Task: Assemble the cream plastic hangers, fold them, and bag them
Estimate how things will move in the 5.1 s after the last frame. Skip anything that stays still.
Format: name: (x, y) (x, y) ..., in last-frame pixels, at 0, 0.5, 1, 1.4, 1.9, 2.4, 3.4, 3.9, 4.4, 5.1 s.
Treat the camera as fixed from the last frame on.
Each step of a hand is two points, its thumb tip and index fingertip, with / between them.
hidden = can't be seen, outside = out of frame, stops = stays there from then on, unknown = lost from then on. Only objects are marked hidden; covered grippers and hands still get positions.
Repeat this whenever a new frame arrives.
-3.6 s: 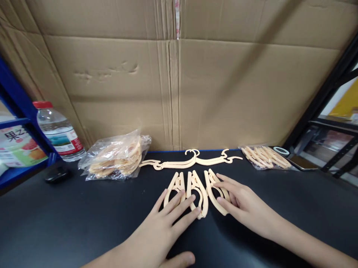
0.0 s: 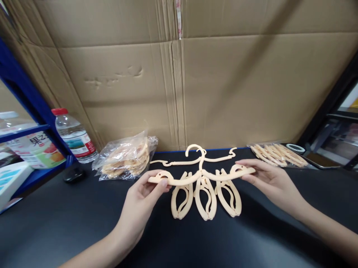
cream plastic folding hanger: (182, 197) (182, 197) (182, 197) (182, 197) (182, 197) (182, 197) (179, 188) (177, 178) (176, 181) (176, 181)
cream plastic folding hanger: (205, 197) (205, 197) (205, 197) (205, 197) (205, 197) (205, 197) (201, 192) (196, 179) stops
cream plastic folding hanger: (228, 194) (228, 194) (228, 194) (228, 194) (228, 194) (228, 194) (221, 192) (215, 182) stops
cream plastic folding hanger: (201, 173) (211, 221) (202, 214) (202, 212) (206, 220) (241, 174) (239, 186) (233, 176) (234, 182) (234, 182)
cream plastic folding hanger: (202, 159) (202, 159) (202, 159) (202, 159) (202, 159) (202, 159) (202, 159) (202, 159) (201, 158) (220, 129)
left hand: (169, 180)/(166, 175) (192, 206)/(189, 209) (192, 210)/(189, 202) (192, 208)/(189, 205) (198, 216)/(195, 212) (188, 213)/(195, 202) (200, 255)/(206, 208) (192, 217)/(199, 187) (177, 197)/(188, 181) (169, 182)/(165, 166)
right hand: (242, 176)/(237, 165) (231, 195)/(231, 194) (229, 241)/(208, 210) (230, 249)/(208, 215) (233, 254)/(211, 221) (244, 173)/(235, 174) (223, 224)/(213, 189) (217, 184)/(210, 162) (225, 158)/(224, 159) (248, 149)/(249, 150)

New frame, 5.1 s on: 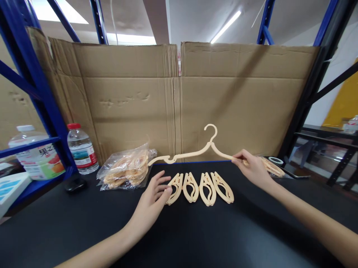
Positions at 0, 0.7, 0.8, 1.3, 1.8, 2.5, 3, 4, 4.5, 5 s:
cream plastic folding hanger: (211, 143) (195, 168) (195, 168) (192, 169) (192, 170) (192, 170) (202, 198) (198, 209) (204, 209) (238, 183)
left hand: (170, 186)/(166, 174) (174, 192)/(175, 179) (174, 192)/(174, 180) (172, 188)/(171, 181) (171, 188)/(170, 181) (172, 187)/(171, 181) (176, 191)/(174, 195) (192, 209)/(188, 207) (192, 208)/(192, 200) (182, 207)/(187, 197)
right hand: (233, 159)/(234, 160) (225, 179)/(224, 181) (224, 180)/(223, 181) (229, 177)/(223, 175) (229, 176)/(224, 174) (224, 178)/(220, 171) (228, 172)/(227, 167) (219, 229)/(200, 214) (221, 218)/(204, 205) (234, 178)/(240, 184)

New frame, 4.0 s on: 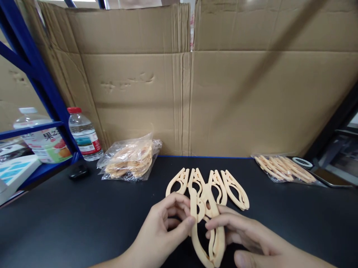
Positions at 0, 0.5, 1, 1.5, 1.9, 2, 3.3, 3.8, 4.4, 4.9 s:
cream plastic folding hanger: (177, 184) (177, 184) (177, 184) (178, 180) (176, 174) (175, 168) stops
cream plastic folding hanger: (196, 182) (196, 182) (196, 182) (196, 182) (194, 175) (192, 168) stops
cream plastic folding hanger: (217, 188) (217, 188) (217, 188) (217, 188) (211, 181) (208, 175) (209, 168) stops
cream plastic folding hanger: (235, 190) (235, 190) (235, 190) (236, 188) (229, 180) (226, 174) stops
cream plastic folding hanger: (208, 227) (216, 225) (256, 188) (259, 187) (251, 185) (245, 177) (244, 174) stops
clear plastic bag: (130, 152) (130, 152) (130, 152) (130, 152) (130, 152) (130, 152) (130, 152) (130, 152) (218, 214) (220, 217)
left hand: (198, 218)/(193, 213) (198, 217)/(199, 205) (186, 211)/(192, 200) (190, 224)/(199, 197) (193, 219)/(198, 188) (193, 205)/(197, 180) (161, 175)/(172, 165) (147, 154)/(143, 144) (189, 243)/(211, 263) (192, 249)/(205, 249)
right hand: (239, 265)/(209, 230) (239, 242)/(215, 216) (253, 182)/(259, 189) (239, 208)/(231, 178) (216, 210)/(211, 181) (213, 198)/(209, 175) (199, 207)/(197, 177) (204, 211)/(197, 192) (253, 162)/(243, 164) (214, 240)/(197, 205)

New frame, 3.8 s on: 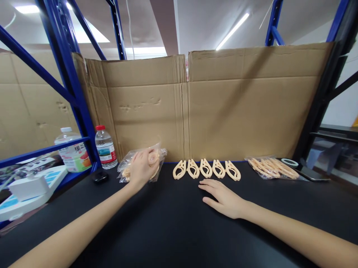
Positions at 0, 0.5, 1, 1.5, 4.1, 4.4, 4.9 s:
cream plastic folding hanger: (233, 170) (233, 170) (233, 170) (233, 170) (233, 238) (221, 209) (223, 195)
clear plastic bag: (143, 159) (214, 201) (217, 205) (214, 212) (216, 212) (215, 206) (211, 211)
left hand: (157, 159)/(154, 151) (192, 215)/(208, 227) (194, 216)/(203, 219) (194, 238)/(199, 256) (201, 236)/(227, 222) (199, 237)/(227, 220) (200, 238)/(227, 218)
right hand: (204, 199)/(198, 188) (235, 158)/(229, 160) (211, 217)/(198, 194) unknown

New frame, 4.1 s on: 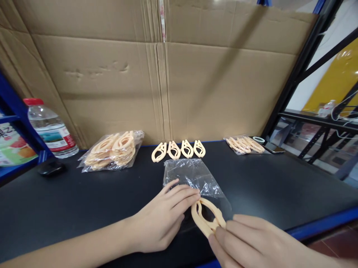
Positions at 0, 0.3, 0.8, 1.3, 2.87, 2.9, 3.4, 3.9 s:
cream plastic folding hanger: (199, 149) (199, 149) (199, 149) (199, 149) (204, 209) (204, 213) (183, 181) (179, 177)
cream plastic folding hanger: (210, 219) (199, 190) (201, 175) stops
clear plastic bag: (195, 191) (193, 186) (189, 191) (194, 194) (196, 189) (196, 189) (194, 184) (193, 184)
left hand: (179, 217)/(204, 200) (177, 218)/(204, 198) (178, 220)/(205, 197) (179, 219)/(205, 196) (177, 215)/(199, 196) stops
right hand: (221, 239)/(213, 248) (200, 222)/(195, 216) (202, 195)/(200, 192) (239, 222)/(230, 228) unknown

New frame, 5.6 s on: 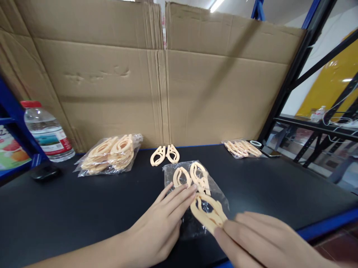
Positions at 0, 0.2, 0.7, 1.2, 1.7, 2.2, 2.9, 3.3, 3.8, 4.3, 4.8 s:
cream plastic folding hanger: (158, 156) (158, 156) (158, 156) (158, 156) (158, 156) (158, 156) (158, 156) (156, 157) (180, 157) (201, 209) (178, 180)
cream plastic folding hanger: (172, 154) (172, 154) (172, 154) (172, 155) (191, 153) (215, 216) (178, 181) (177, 180) (177, 180) (177, 180) hidden
cream plastic folding hanger: (209, 213) (203, 187) (197, 175) stops
clear plastic bag: (196, 196) (191, 195) (191, 194) (196, 198) (195, 196) (196, 196) (185, 195) (194, 198) (194, 198) (193, 197) (187, 196)
left hand: (175, 219)/(200, 197) (173, 222)/(200, 198) (173, 223)/(200, 200) (174, 214)/(191, 213) (173, 211)/(189, 211) (175, 203)/(189, 200) (173, 203)/(188, 196) (172, 207)/(183, 209) (172, 203)/(187, 208) (176, 201)/(189, 194) (169, 200)/(183, 195)
right hand: (231, 238)/(222, 242) (209, 218)/(205, 217) (205, 195)/(206, 198) (177, 149)/(171, 150) (202, 151)/(200, 153) (243, 227)/(232, 229) (191, 206)/(188, 205) (166, 152)/(154, 153) (190, 151)/(186, 152) (223, 238)/(212, 248) (205, 204)/(194, 198)

